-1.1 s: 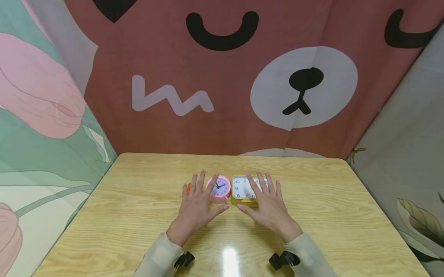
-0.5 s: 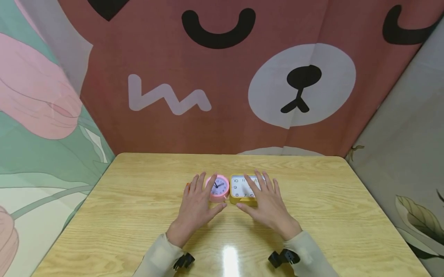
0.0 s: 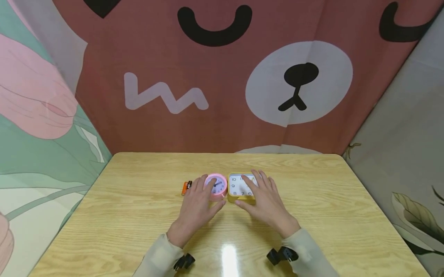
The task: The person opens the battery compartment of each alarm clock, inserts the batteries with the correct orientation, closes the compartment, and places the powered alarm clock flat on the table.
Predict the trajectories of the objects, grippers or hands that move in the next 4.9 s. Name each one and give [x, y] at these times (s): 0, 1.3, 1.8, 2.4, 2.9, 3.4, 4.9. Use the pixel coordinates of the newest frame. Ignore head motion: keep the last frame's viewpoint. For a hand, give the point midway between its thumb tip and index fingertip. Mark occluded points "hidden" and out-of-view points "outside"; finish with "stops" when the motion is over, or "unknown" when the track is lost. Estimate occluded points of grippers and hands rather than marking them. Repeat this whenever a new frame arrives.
right hand: [241, 189] [242, 188] [242, 185] [235, 184] [233, 185] [233, 185] [237, 178]

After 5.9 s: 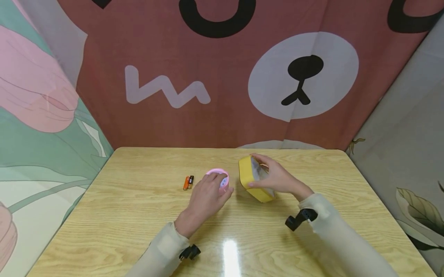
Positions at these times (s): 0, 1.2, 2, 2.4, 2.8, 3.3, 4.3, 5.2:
left hand: [231, 183] [236, 188] [237, 190] [237, 191] [238, 191] [239, 191] [243, 188] [245, 188]
right hand: [251, 169] [264, 169] [269, 172] [270, 171] [269, 170] [262, 173] stops

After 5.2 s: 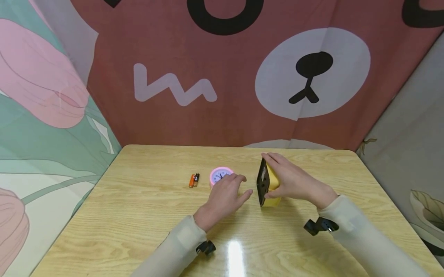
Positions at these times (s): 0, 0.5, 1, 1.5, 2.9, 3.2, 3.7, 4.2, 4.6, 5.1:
black battery cover: hidden hidden [260, 183] [266, 184] [266, 188] stops
right hand: [266, 175] [265, 173] [268, 171] [275, 173] [279, 183] [279, 186] stops

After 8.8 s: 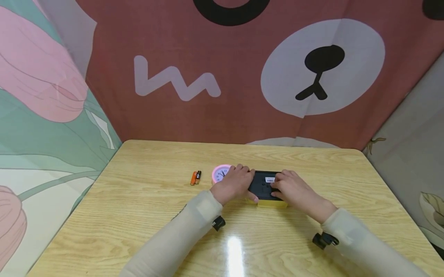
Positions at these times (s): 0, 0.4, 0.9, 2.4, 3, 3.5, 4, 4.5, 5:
right hand: [275, 193] [276, 193] [278, 192] [278, 193] [278, 193] [278, 192] [280, 192] [279, 189] [283, 184]

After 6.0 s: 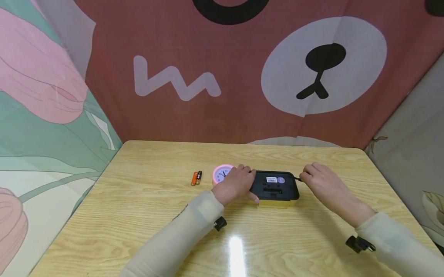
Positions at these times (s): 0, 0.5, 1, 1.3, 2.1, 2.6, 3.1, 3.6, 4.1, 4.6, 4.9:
black battery cover: [298, 178] [302, 180] [302, 187] [302, 190] [303, 193] [305, 194] stops
right hand: [307, 180] [314, 182] [315, 187] [314, 189] [316, 195] [317, 197] [318, 197] [313, 196] [312, 187] [305, 186] [300, 186]

